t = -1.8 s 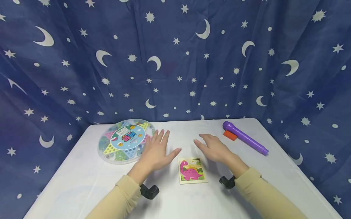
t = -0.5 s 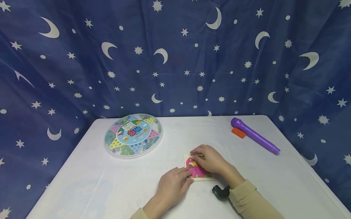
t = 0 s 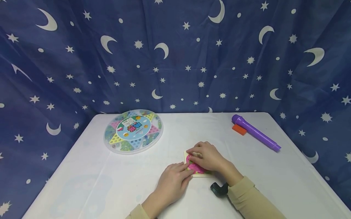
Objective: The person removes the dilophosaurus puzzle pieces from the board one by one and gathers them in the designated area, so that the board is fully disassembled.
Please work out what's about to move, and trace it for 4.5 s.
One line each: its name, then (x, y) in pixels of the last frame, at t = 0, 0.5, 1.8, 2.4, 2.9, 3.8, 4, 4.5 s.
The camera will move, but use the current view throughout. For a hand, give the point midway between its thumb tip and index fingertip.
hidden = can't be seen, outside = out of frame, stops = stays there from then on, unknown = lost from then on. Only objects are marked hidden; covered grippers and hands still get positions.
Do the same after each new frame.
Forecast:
puzzle piece with pink dinosaur head: (189, 157) (190, 157) (190, 155) (190, 156) (190, 156) (212, 147) (223, 148) (225, 149)
right hand: (188, 156) (190, 153) (189, 154) (189, 153) (189, 154) (211, 143) (221, 145) (224, 145)

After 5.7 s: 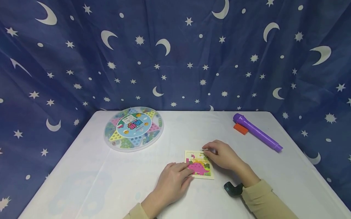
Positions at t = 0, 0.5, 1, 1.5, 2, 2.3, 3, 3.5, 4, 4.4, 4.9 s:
cream puzzle piece with pink snout: (196, 156) (196, 156) (196, 156) (196, 156) (196, 156) (196, 156) (196, 156) (200, 153) (226, 150) (238, 151) (236, 150)
right hand: (203, 152) (193, 156) (193, 156) (193, 155) (194, 156) (194, 156) (194, 156) (199, 155) (224, 146) (240, 145) (240, 145)

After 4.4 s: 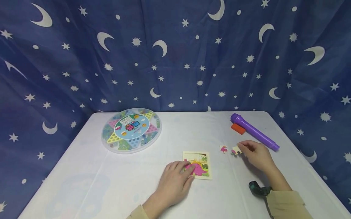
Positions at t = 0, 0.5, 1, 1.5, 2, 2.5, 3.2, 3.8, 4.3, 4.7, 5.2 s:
puzzle piece with dark tree branch: (203, 157) (203, 157) (203, 157) (203, 157) (203, 157) (203, 157) (203, 157) (206, 158) (206, 157) (209, 157) (234, 149)
left hand: (194, 171) (194, 171) (194, 171) (194, 171) (196, 173) (196, 173) (197, 174) (202, 174) stops
right hand: (237, 145) (237, 145) (236, 143) (218, 149) (205, 160) (205, 160) (206, 161) (206, 160) (207, 158) (209, 156) (234, 147)

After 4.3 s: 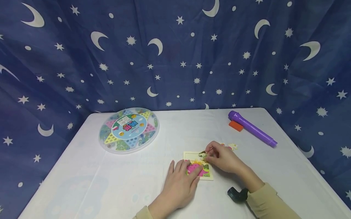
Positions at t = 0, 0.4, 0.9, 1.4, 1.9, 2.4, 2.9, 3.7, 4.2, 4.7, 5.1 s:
puzzle piece with dark tree branch: (203, 155) (207, 155) (231, 146) (244, 147) stops
left hand: (200, 171) (200, 170) (199, 171) (197, 172) (198, 173) (199, 181) (199, 187) stops
right hand: (205, 156) (207, 153) (232, 144) (244, 144) (244, 145) (237, 143) (198, 154) (187, 162) (189, 161) (190, 162) (193, 159)

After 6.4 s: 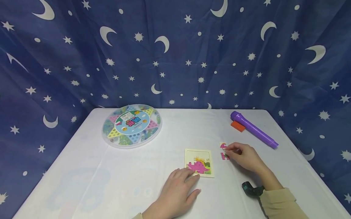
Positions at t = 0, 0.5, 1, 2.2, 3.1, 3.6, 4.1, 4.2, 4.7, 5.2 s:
pink and yellow puzzle piece: (199, 162) (199, 162) (199, 162) (198, 161) (199, 161) (199, 160) (218, 157) (226, 157) (237, 156) (237, 156)
right hand: (225, 151) (213, 154) (199, 157) (198, 159) (199, 159) (198, 158) (218, 151) (225, 150) (237, 150) (238, 150)

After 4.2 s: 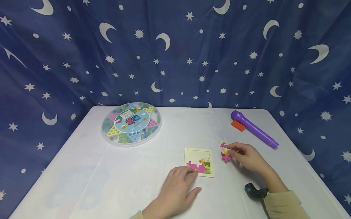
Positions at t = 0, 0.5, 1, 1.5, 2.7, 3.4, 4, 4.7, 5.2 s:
pink and yellow puzzle piece: (226, 156) (237, 156) (237, 156) hidden (239, 155) stops
right hand: (225, 149) (237, 150) (238, 149) (224, 153) (207, 163) (208, 163) stops

